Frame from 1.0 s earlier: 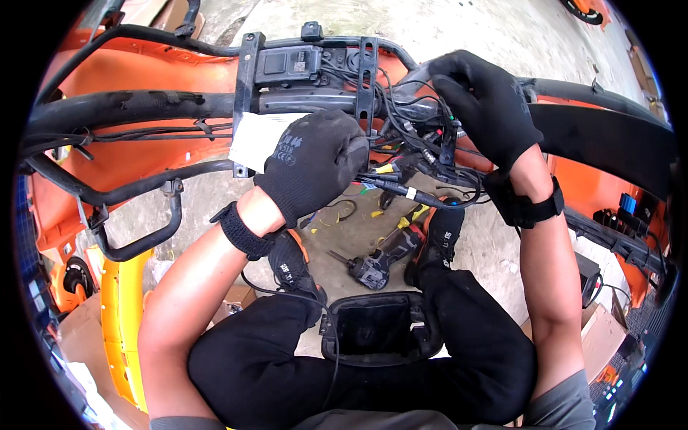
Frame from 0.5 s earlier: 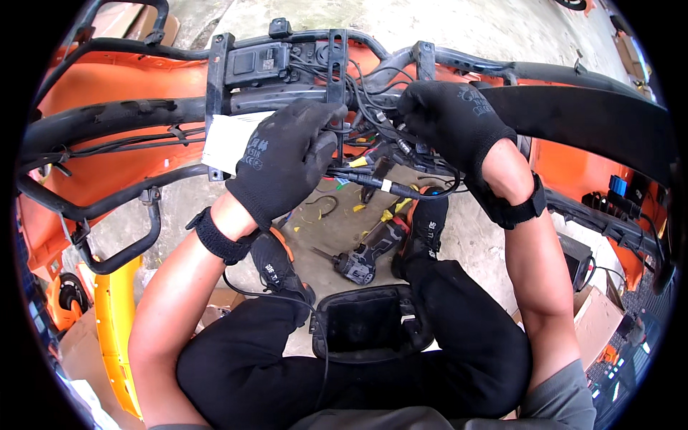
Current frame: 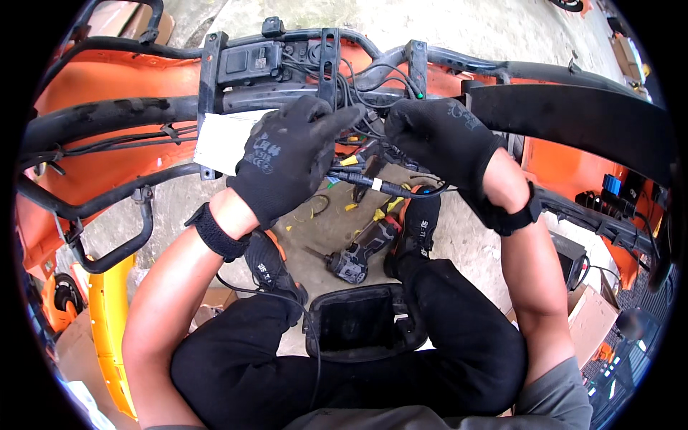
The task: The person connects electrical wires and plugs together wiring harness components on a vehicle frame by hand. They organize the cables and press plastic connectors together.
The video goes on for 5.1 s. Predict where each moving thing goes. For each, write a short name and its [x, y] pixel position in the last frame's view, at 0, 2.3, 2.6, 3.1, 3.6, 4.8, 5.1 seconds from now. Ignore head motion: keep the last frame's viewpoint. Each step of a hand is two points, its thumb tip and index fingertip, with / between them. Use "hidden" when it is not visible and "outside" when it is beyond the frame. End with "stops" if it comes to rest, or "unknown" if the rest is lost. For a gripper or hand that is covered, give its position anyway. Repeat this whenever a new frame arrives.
black cable with larger red connector: hidden [308, 82] [294, 79] [371, 86] [376, 101] [375, 111] [369, 125]
black cable with smaller red connector: hidden hidden hidden [419, 94] [415, 97] [404, 108] [391, 129]
left hand: [322, 144]/[355, 110] [317, 92]/[327, 80] [299, 92]/[314, 82] [366, 102]/[370, 87] [371, 120]/[373, 101] [360, 128]/[374, 104] [354, 137]/[370, 112]
right hand: [403, 135]/[401, 129] [394, 115]/[386, 102] [398, 116]/[397, 108] [433, 65]/[402, 64] [432, 70]/[403, 69] [422, 80]/[394, 80] [402, 107]/[387, 101]

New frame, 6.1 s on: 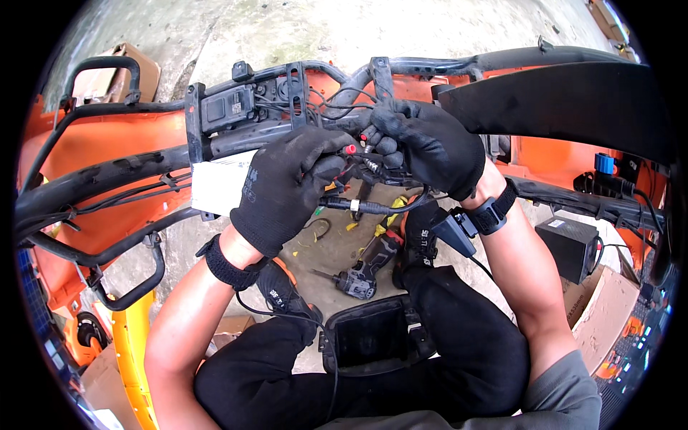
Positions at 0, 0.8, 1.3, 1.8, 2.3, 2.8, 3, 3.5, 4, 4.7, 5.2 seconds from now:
black cable with larger red connector: [348, 149] [349, 136] [349, 134] [350, 132] [350, 130] [350, 130] [350, 128] stops
black cable with smaller red connector: [365, 137] [362, 129] [361, 127] [361, 125] [362, 123] [360, 123] [361, 121] stops
left hand: [338, 163]/[347, 142] [341, 153]/[344, 130] [340, 150]/[344, 129] [339, 146]/[344, 129] [339, 144]/[344, 130] [340, 141]/[342, 131] [339, 141]/[342, 130] [342, 141]/[339, 131] [343, 138]/[346, 127] stops
right hand: [386, 115]/[368, 125] [380, 110]/[364, 119] [373, 106]/[359, 119] [372, 103]/[362, 121] [375, 101]/[364, 120] [374, 102]/[362, 122] [375, 103]/[362, 122] [379, 101]/[359, 119] [380, 101]/[362, 118] [380, 99]/[363, 112] [386, 102]/[366, 113]

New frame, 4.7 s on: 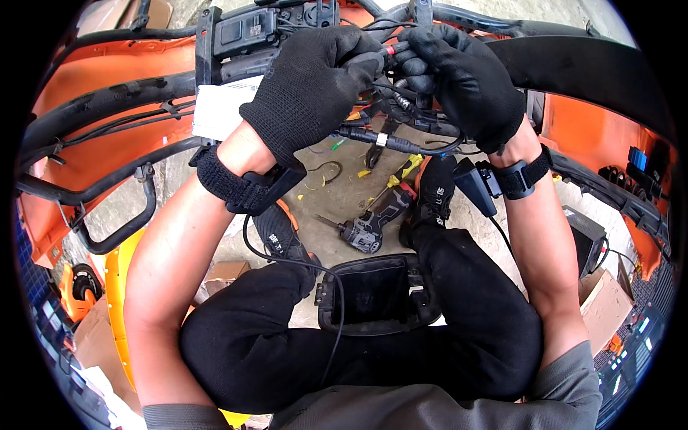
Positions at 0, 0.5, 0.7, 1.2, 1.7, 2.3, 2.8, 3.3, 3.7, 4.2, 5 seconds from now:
black cable with larger red connector: [387, 52] [385, 52] [386, 47] [380, 58] [374, 57] [373, 56] [371, 55] [373, 55] [374, 59] [377, 59] [371, 53]
black cable with smaller red connector: [400, 47] [400, 48] [399, 47] [392, 49] [387, 52] [388, 51] [387, 49] [386, 51] [387, 55] [389, 55] [383, 50]
left hand: [375, 64]/[378, 60] [372, 67]/[376, 55] [371, 65]/[373, 54] [360, 75]/[370, 56] [361, 73]/[374, 55] [357, 73]/[366, 56] [351, 70]/[360, 55] [356, 70]/[361, 53] [357, 71]/[362, 56] [367, 74]/[365, 57] [363, 71]/[364, 50]
right hand: [421, 32]/[400, 44] [428, 37]/[403, 46] [427, 39]/[396, 45] [428, 40]/[392, 45] [418, 42]/[391, 46] [421, 38]/[396, 45] [415, 38]/[392, 46] [407, 36]/[387, 49] [403, 40]/[390, 54] [404, 39]/[389, 55] [402, 38]/[385, 50]

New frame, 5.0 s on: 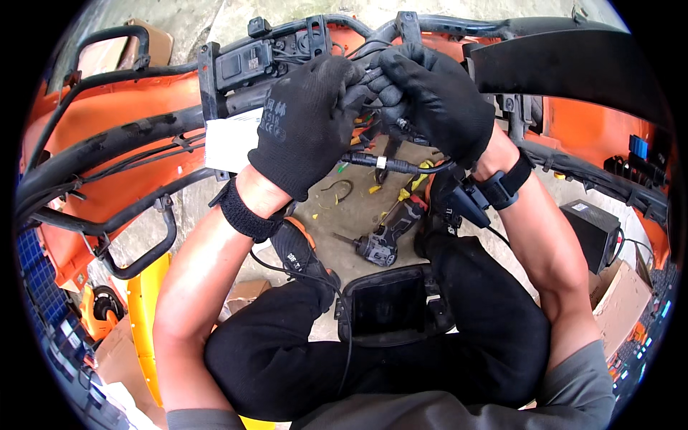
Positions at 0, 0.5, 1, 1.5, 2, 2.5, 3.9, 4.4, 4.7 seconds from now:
black cable with larger red connector: [362, 77] [386, 32] [396, 3] outside outside [386, 22] hidden hidden hidden
black cable with smaller red connector: [373, 73] [400, 27] [411, 11] outside outside hidden hidden hidden hidden
left hand: [357, 96]/[355, 76] [287, 64]/[291, 44] [271, 104]/[262, 89] [267, 102]/[262, 97] [266, 102]/[260, 98] [264, 103]/[259, 101] [340, 116]/[344, 62] [341, 144]/[344, 120] [324, 137]/[320, 122]
right hand: [389, 59]/[376, 73] [414, 10]/[400, 13] [407, 26]/outside outside outside outside [421, 124]/[412, 108] [402, 115]/[395, 103] [416, 68]/[416, 67]

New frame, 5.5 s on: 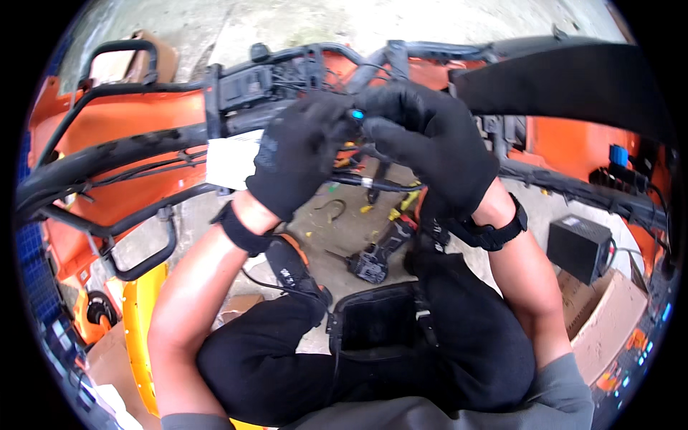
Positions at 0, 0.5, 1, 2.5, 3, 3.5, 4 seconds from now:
black cable with smaller blue connector: [356, 114] [357, 118] [354, 128] [354, 126] [368, 127] [371, 126] [325, 76]
black cable with larger blue connector: hidden [428, 182] [429, 195] [453, 156] [388, 131] [383, 126] [444, 101]
left hand: [346, 125]/[352, 99] [344, 128]/[357, 102] [345, 132]/[360, 107] [345, 133]/[356, 104] [353, 133]/[364, 109] [352, 130]/[363, 111] [322, 96]/[327, 77]
right hand: [379, 124]/[372, 112] [446, 206]/[440, 180] [437, 200]/[438, 187] [450, 167]/[440, 141] [412, 143]/[410, 121] [399, 135]/[398, 118] [462, 119]/[450, 98]

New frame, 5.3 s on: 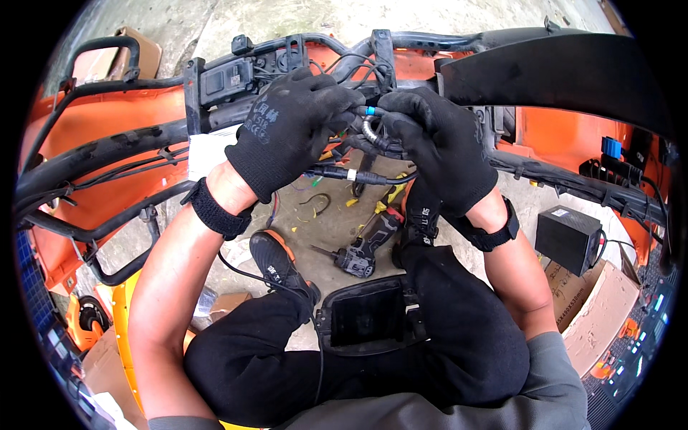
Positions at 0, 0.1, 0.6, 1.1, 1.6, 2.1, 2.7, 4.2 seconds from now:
black cable with smaller blue connector: [361, 110] [361, 109] [361, 116] [362, 124] [356, 119] [283, 38] [323, 44] [353, 78]
black cable with larger blue connector: [375, 111] [374, 111] [373, 117] [373, 125] [368, 120] [310, 26] [352, 30] [379, 61]
left hand: [339, 116]/[354, 95] [342, 116]/[353, 97] [333, 122]/[351, 110] [327, 131]/[348, 122] [339, 116]/[349, 102] [285, 49]/[285, 46] [309, 54]/[310, 42] [264, 155]/[260, 126]
right hand: [388, 121]/[385, 106] [389, 121]/[386, 108] [382, 125]/[383, 117] [380, 132]/[376, 117] [378, 132]/[375, 112] [441, 133]/[435, 98] [451, 153]/[447, 135] [437, 165]/[428, 139]

